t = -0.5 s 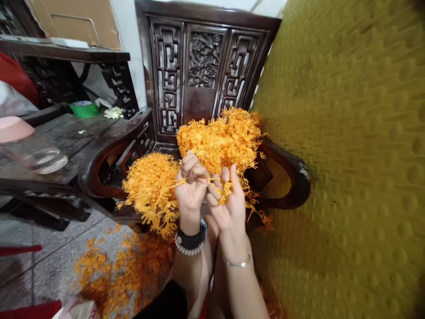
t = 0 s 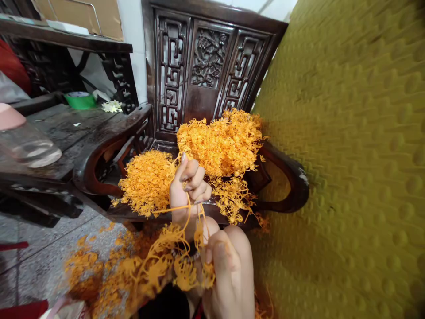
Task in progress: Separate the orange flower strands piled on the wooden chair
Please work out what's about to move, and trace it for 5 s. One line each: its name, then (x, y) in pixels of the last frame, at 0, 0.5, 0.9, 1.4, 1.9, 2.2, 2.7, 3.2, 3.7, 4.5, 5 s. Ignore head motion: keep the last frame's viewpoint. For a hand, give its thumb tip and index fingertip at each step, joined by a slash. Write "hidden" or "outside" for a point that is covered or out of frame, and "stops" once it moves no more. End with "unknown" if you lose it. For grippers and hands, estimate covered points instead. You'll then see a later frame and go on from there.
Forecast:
orange flower strand: (166, 248) (162, 264) (157, 266) (133, 236) (141, 206) (149, 204) (165, 197) (171, 194) (168, 189) (165, 201) (167, 244)
left hand: (182, 155)/(183, 180) (192, 156)/(191, 192) (195, 157)/(192, 191) (159, 153)/(163, 170) (162, 152)/(169, 168) (162, 150)/(172, 165) (174, 152)/(188, 160) (190, 148)/(195, 162) (184, 143)/(203, 168) (157, 154)/(176, 147) (192, 169)/(188, 186)
right hand: (219, 236)/(206, 261) (234, 265)/(216, 285) (218, 222)/(215, 237) (194, 215)/(191, 234) (206, 234)/(193, 250) (215, 231)/(198, 238) (226, 239)/(208, 250) (228, 246)/(222, 275) (257, 202)/(264, 234) (209, 126)/(226, 143) (190, 154)/(195, 162)

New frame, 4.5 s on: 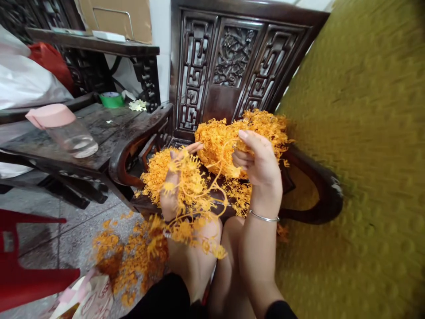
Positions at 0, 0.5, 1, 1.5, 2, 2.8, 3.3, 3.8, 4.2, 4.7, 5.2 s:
orange flower strand: (189, 199) (190, 239) (166, 284) (163, 270) (174, 215) (192, 197) (201, 198) (175, 216) (166, 205) (176, 192) (184, 183)
left hand: (183, 154)/(199, 148) (217, 171)/(211, 187) (183, 206)/(174, 227) (174, 192)/(173, 212) (172, 163)/(179, 170) (191, 160)/(190, 180) (203, 155)/(202, 175) (173, 176)/(171, 199) (148, 155)/(151, 183) (156, 138)/(172, 140) (173, 155)/(182, 156)
right hand: (238, 130)/(253, 147) (216, 157)/(219, 164) (176, 176)/(183, 181) (204, 137)/(206, 145) (185, 169)/(187, 164) (186, 146)/(185, 155) (218, 127)/(209, 142) (222, 129)/(211, 129) (178, 165)/(179, 155) (183, 188)/(186, 185) (187, 160)/(191, 167)

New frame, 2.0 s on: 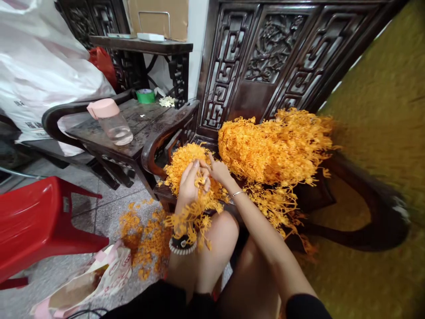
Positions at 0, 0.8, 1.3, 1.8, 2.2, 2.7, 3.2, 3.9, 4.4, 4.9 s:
orange flower strand: (196, 208) (214, 194) (223, 197) (196, 209) (190, 198) (200, 187) (207, 180) (221, 194) (207, 191) (200, 189)
left hand: (199, 158)/(204, 166) (217, 158)/(213, 177) (230, 154)/(226, 174) (198, 171)/(194, 193) (178, 149)/(178, 175) (187, 133)/(201, 136) (200, 151)/(208, 153) (225, 157)/(217, 184) (175, 151)/(185, 169) (173, 150)/(188, 157)
right hand: (206, 166)/(208, 163) (214, 143)/(211, 153) (249, 126)/(237, 141) (251, 129)/(239, 129) (200, 162)/(202, 152) (208, 183)/(211, 181) (213, 157)/(216, 165) (268, 140)/(258, 142) (211, 162)/(209, 158) (207, 169)/(216, 179)

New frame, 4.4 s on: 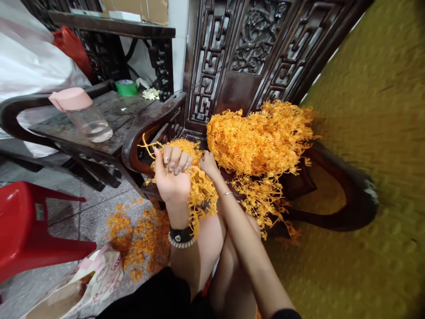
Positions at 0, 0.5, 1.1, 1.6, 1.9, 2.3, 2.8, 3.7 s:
orange flower strand: (194, 186) (187, 184) (199, 185) (204, 179) (205, 141) (202, 165) (238, 162) (216, 177)
left hand: (157, 145)/(169, 164) (155, 144)/(173, 151) (190, 148)/(196, 157) (176, 140)/(180, 166) (132, 152)/(187, 147) (201, 159)/(198, 147) (192, 183)/(199, 180) (174, 148)/(173, 141)
right hand: (200, 156)/(199, 152) (194, 163)/(204, 173) (200, 163)/(204, 165) (207, 158)/(203, 168) (216, 146)/(217, 147) (197, 166)/(197, 166) (275, 131)/(264, 150) (237, 140)/(239, 164)

